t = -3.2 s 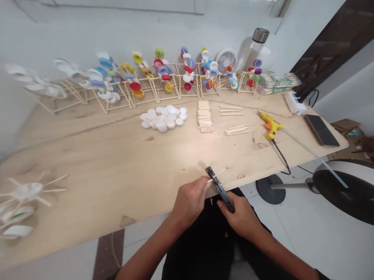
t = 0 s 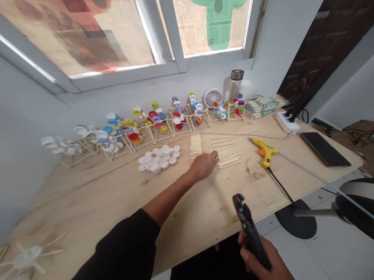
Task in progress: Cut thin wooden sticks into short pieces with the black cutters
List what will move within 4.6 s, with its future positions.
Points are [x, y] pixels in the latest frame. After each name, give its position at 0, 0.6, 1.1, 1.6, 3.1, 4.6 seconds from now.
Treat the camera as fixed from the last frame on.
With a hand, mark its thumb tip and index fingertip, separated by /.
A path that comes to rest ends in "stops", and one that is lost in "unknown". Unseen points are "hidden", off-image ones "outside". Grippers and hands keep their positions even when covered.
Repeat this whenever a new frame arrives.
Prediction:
black cutters: [250, 229] [264, 222] [269, 203] [244, 187] [246, 189] [247, 186]
thin wooden stick: hidden [230, 157] [231, 183] [221, 213] [221, 210] [223, 204]
left hand: [217, 160]/[216, 160] [229, 159]/[228, 158] [232, 189]/[228, 191] [225, 214]/[229, 226] [220, 211]/[223, 230] [221, 207]/[223, 224]
right hand: [241, 247]/[239, 248] [253, 237]/[247, 237] [254, 212]/[248, 205] [225, 199]/[228, 199] [225, 198]/[228, 198] [227, 195]/[230, 195]

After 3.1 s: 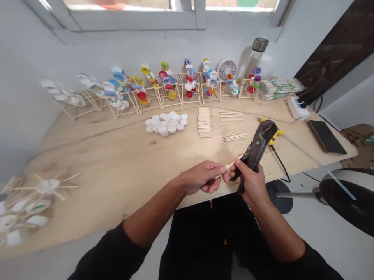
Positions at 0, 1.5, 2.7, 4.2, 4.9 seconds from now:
black cutters: [255, 152] [256, 151] [236, 188] [229, 183] [227, 184]
left hand: [228, 168]/[228, 183] [228, 165]/[229, 179] [222, 170]/[218, 185] [220, 171]/[215, 185] [218, 172]/[213, 185]
right hand: [234, 159]/[236, 160] [236, 156]/[237, 158] [229, 207]/[226, 201] [222, 200]/[221, 201] [221, 201]/[222, 203]

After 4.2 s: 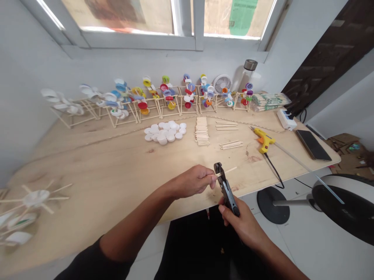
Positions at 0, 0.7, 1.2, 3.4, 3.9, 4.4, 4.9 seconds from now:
black cutters: [227, 189] [225, 191] [224, 193] hidden [226, 205] [226, 204] [226, 202]
thin wooden stick: [224, 173] [222, 174] [221, 177] [220, 190] stops
left hand: [218, 177]/[213, 191] [216, 178]/[212, 191] [215, 181]/[210, 192] [212, 197]/[214, 202] [213, 198]/[215, 201] [213, 198]/[214, 202] [212, 196]/[214, 197]

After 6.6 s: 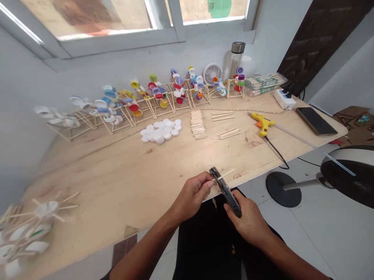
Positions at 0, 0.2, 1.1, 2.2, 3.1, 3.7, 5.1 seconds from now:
left hand: [215, 183]/[215, 189] [215, 183]/[215, 189] [211, 183]/[214, 181] [213, 183]/[213, 190] [213, 186]/[216, 189] [211, 183]/[214, 184] [208, 186]/[210, 184]
right hand: [228, 205]/[232, 209] [228, 205]/[232, 211] [224, 204]/[223, 205] [225, 205]/[230, 210] [224, 208]/[228, 212] [222, 205]/[226, 212] [223, 213]/[225, 216]

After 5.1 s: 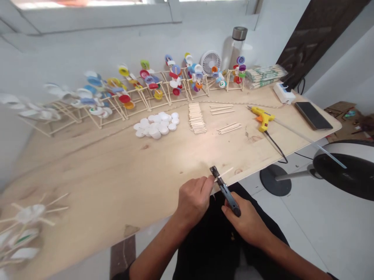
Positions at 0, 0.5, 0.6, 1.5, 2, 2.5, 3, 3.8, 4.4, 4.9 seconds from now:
left hand: [212, 183]/[213, 181] [215, 189]/[219, 188] [215, 189]/[219, 190] [211, 181]/[212, 180] [209, 181]/[212, 176] [212, 185]/[214, 185] [212, 191]/[216, 188] [212, 186]/[215, 188] [213, 185]/[216, 192] [211, 183]/[213, 189]

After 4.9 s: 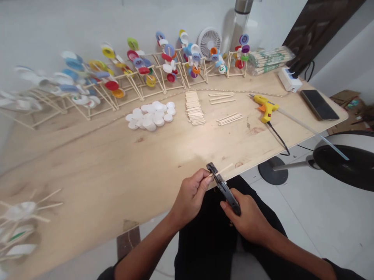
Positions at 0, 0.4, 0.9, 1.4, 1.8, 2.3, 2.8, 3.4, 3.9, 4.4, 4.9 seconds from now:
left hand: [211, 179]/[213, 184] [208, 184]/[213, 177] [209, 181]/[212, 187] [208, 178]/[211, 182] [205, 179]/[208, 174] [205, 178]/[209, 176] [209, 185]/[213, 189] [209, 179]/[213, 184] [207, 179]/[209, 179] [206, 181]/[208, 179] [210, 186]/[214, 180]
right hand: [224, 204]/[230, 209] [224, 204]/[230, 208] [225, 204]/[231, 205] [221, 202]/[228, 206] [221, 201]/[224, 205] [221, 200]/[225, 204] [226, 206]/[232, 208] [223, 203]/[228, 208] [221, 202]/[224, 206] [221, 203]/[224, 206] [226, 206]/[228, 207]

